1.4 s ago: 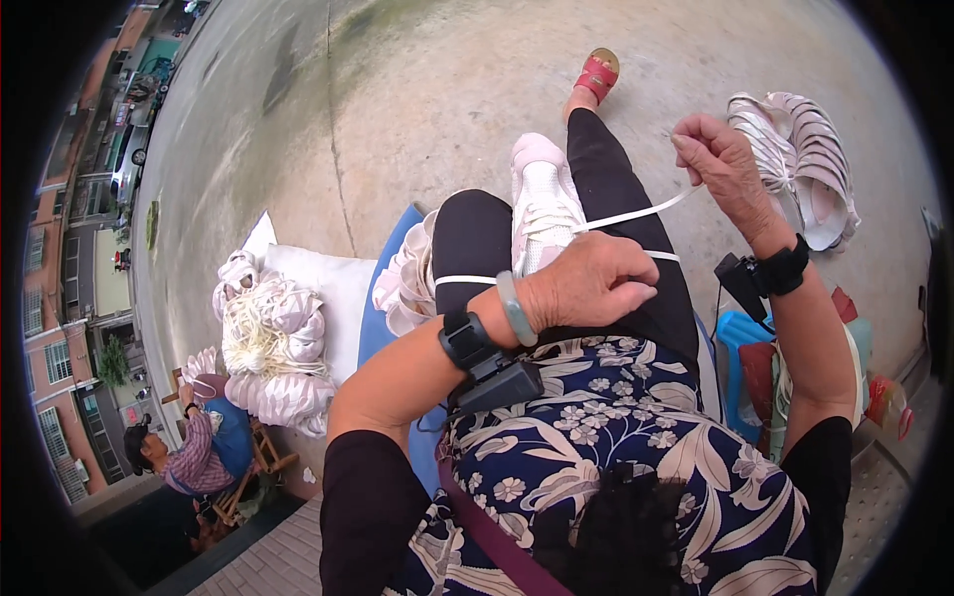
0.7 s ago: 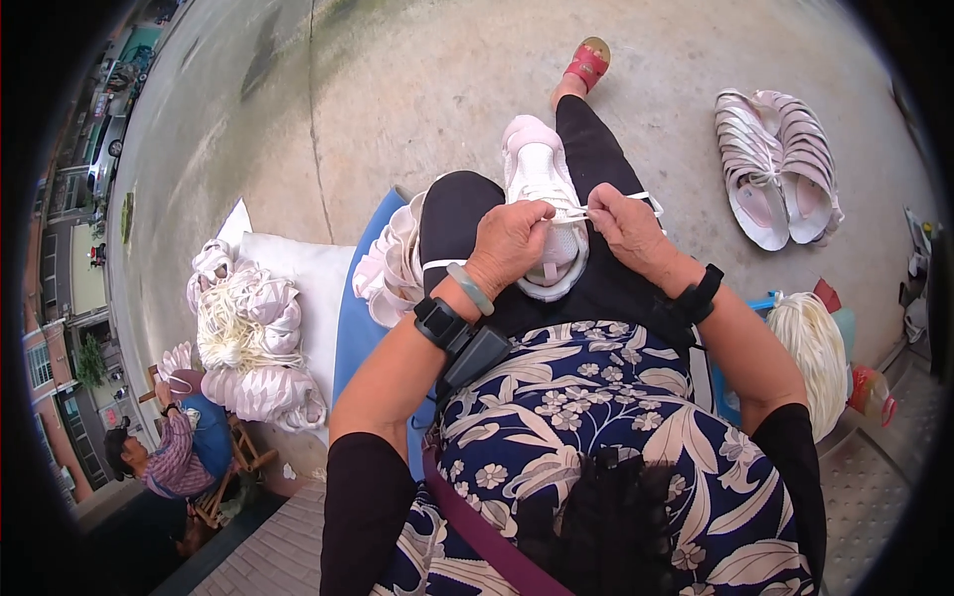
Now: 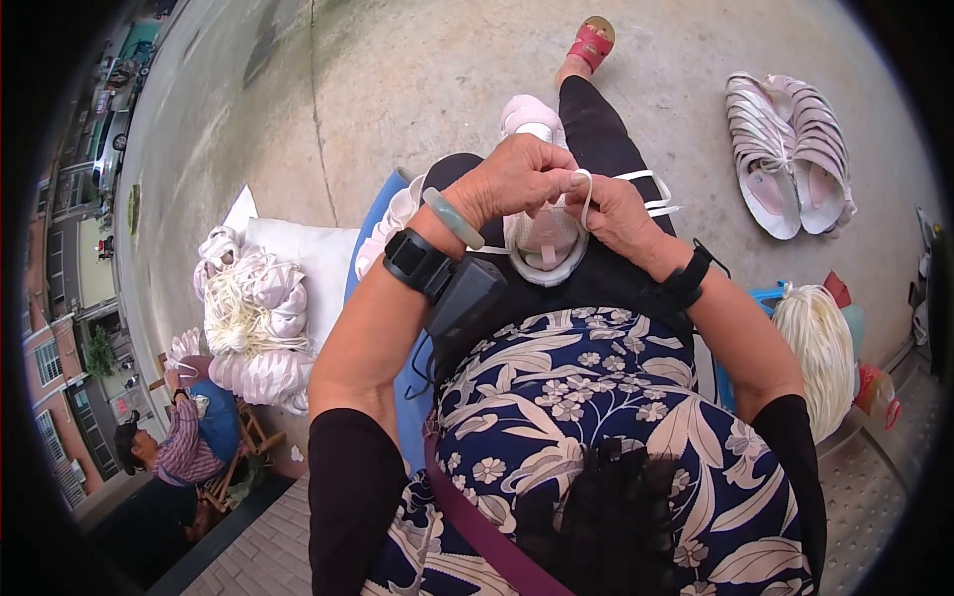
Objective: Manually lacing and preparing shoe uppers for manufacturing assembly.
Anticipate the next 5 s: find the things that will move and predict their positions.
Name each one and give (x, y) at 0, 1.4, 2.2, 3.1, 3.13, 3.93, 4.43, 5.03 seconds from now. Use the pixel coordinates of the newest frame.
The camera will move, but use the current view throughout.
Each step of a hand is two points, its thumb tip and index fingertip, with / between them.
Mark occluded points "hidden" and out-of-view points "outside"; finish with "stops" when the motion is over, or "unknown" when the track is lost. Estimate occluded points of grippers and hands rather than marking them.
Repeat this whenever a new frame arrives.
white flat shoelace: (584, 185) (562, 188) (558, 190) (551, 196) stops
left hand: (584, 181)/(573, 197) (524, 216)/(525, 205) (515, 206)/(513, 202) (501, 222)/(512, 196) (502, 222)/(513, 198) (434, 228)/(436, 227) (377, 242)/(376, 240) (402, 228)/(407, 248)
right hand: (575, 204)/(571, 204) (565, 199)/(564, 194) (556, 205)/(560, 199) (634, 219)/(623, 188) (626, 220)/(615, 191) (624, 211)/(621, 206) (705, 219)/(702, 211) (702, 203)/(696, 216)

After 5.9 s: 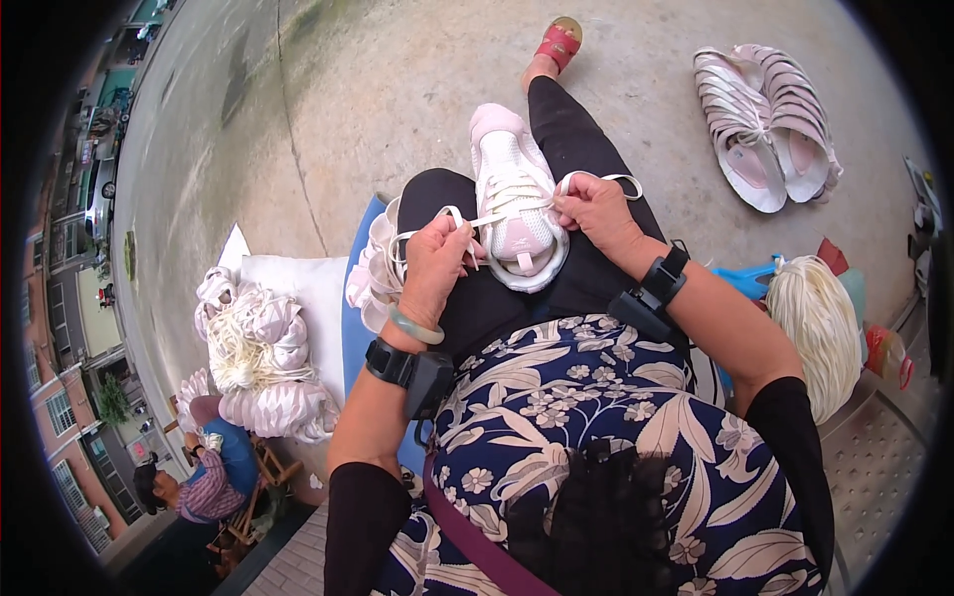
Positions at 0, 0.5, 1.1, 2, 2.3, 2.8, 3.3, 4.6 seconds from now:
white flat shoelace: (519, 201) (516, 203) (512, 201) (502, 196) (503, 198) (499, 202) (491, 198) (529, 205)
left hand: (470, 225)/(474, 236) (458, 222)/(458, 232) (468, 212)/(471, 215) (478, 217)/(483, 218) (480, 217)/(484, 219) (490, 223)/(474, 217) (498, 238)/(486, 229) (489, 230)/(480, 223)
right hand: (555, 200)/(556, 202) (552, 204)/(560, 204) (543, 222)/(550, 216) (525, 237)/(511, 216) (525, 238)/(511, 215) (528, 227)/(518, 215) (505, 229)/(511, 226) (686, 259)/(689, 247)

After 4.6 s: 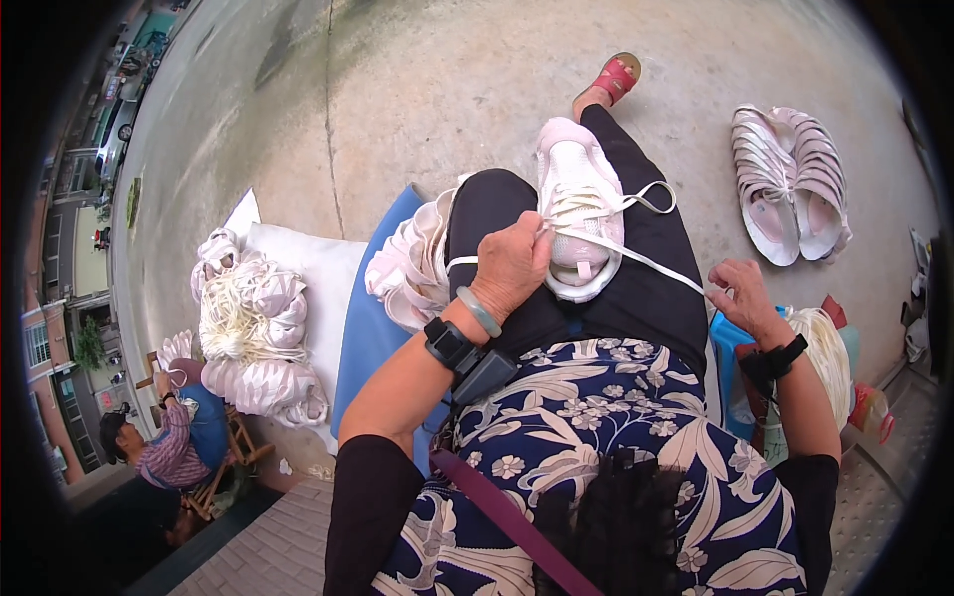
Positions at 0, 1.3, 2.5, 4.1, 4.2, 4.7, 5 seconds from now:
white flat shoelace: (584, 221) (605, 214) (612, 202) (586, 210) (585, 209) (574, 210) (570, 212)
left hand: (545, 237)/(538, 229) (576, 219)/(573, 217) (601, 221)/(599, 218) (555, 220)/(547, 220) (558, 219)/(550, 218) (541, 214)/(534, 214) (519, 197)/(520, 195)
right hand: (713, 295)/(718, 285) (636, 242)/(637, 223) (608, 230)/(609, 221) (601, 241)/(620, 227) (601, 241)/(620, 227) (599, 242)/(619, 229) (600, 243)/(619, 234)

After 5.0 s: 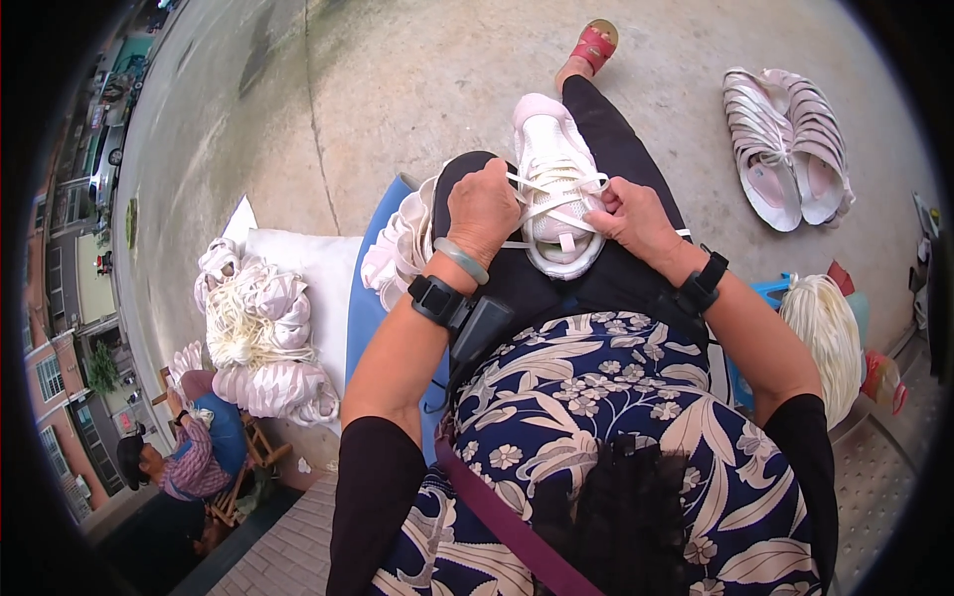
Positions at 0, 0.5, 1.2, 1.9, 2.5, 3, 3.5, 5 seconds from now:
left hand: (501, 178)/(502, 175) (517, 230)/(509, 214) (561, 292)/(562, 289) (534, 289)/(537, 288) (495, 227)/(488, 229) (582, 225)/(580, 224) (587, 223)/(583, 222) (582, 217)/(587, 209)
right hand: (588, 218)/(608, 207) (616, 244)/(624, 227) (641, 194)/(639, 190) (552, 176)/(539, 170) (703, 239)/(708, 237) (675, 187)/(673, 204) (607, 187)/(605, 190) (590, 198)/(593, 203)

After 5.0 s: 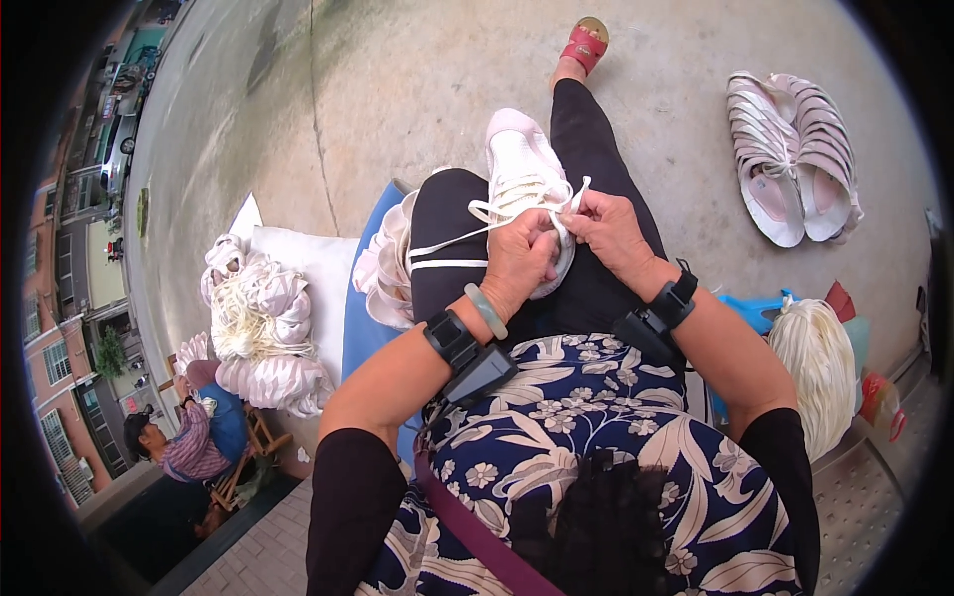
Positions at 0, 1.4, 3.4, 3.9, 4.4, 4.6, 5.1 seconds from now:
left hand: (554, 236)/(561, 227) (480, 271)/(471, 273) (411, 222)/(410, 233) (490, 217)/(491, 216) (493, 213)/(491, 213) (497, 213)/(492, 214) (494, 211)/(487, 206)
right hand: (565, 216)/(569, 220) (584, 202)/(576, 203) (555, 240)/(559, 247) (530, 237)/(527, 249) (525, 237)/(522, 246) stops

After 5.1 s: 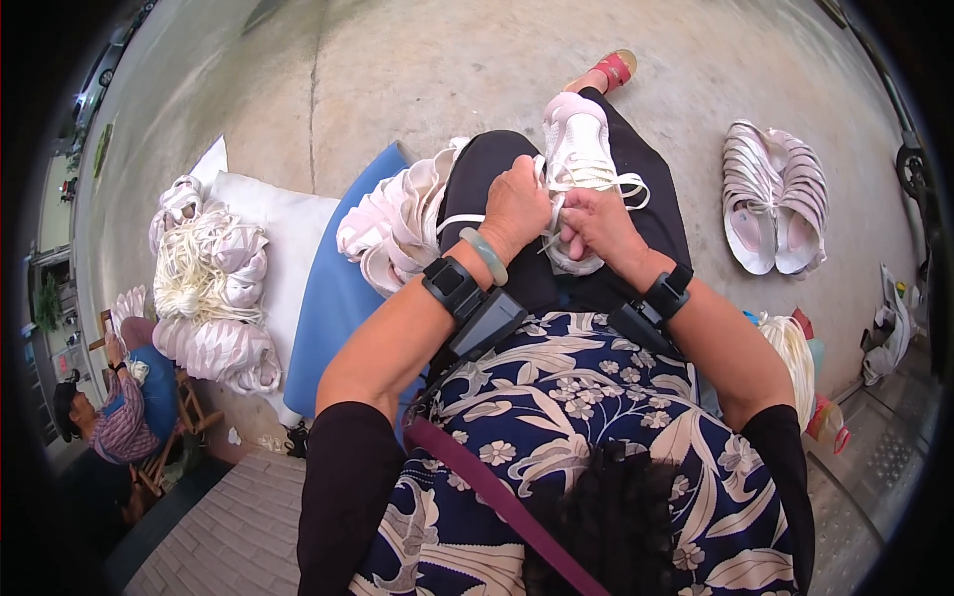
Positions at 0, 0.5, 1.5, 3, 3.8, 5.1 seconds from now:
unlaced white and pink sneaker upper: hidden hidden hidden (427, 196) (351, 182) (480, 156)
left hand: (540, 186)/(534, 179) (537, 193)/(533, 185) (541, 194)/(538, 185) (401, 174)/(403, 174) (299, 203)/(298, 218) (435, 243)/(439, 237)
right hand: (567, 214)/(560, 219) (565, 214)/(557, 216) (563, 217)/(555, 219) (659, 217)/(654, 222) (658, 209)/(653, 216) (482, 200)/(503, 214)

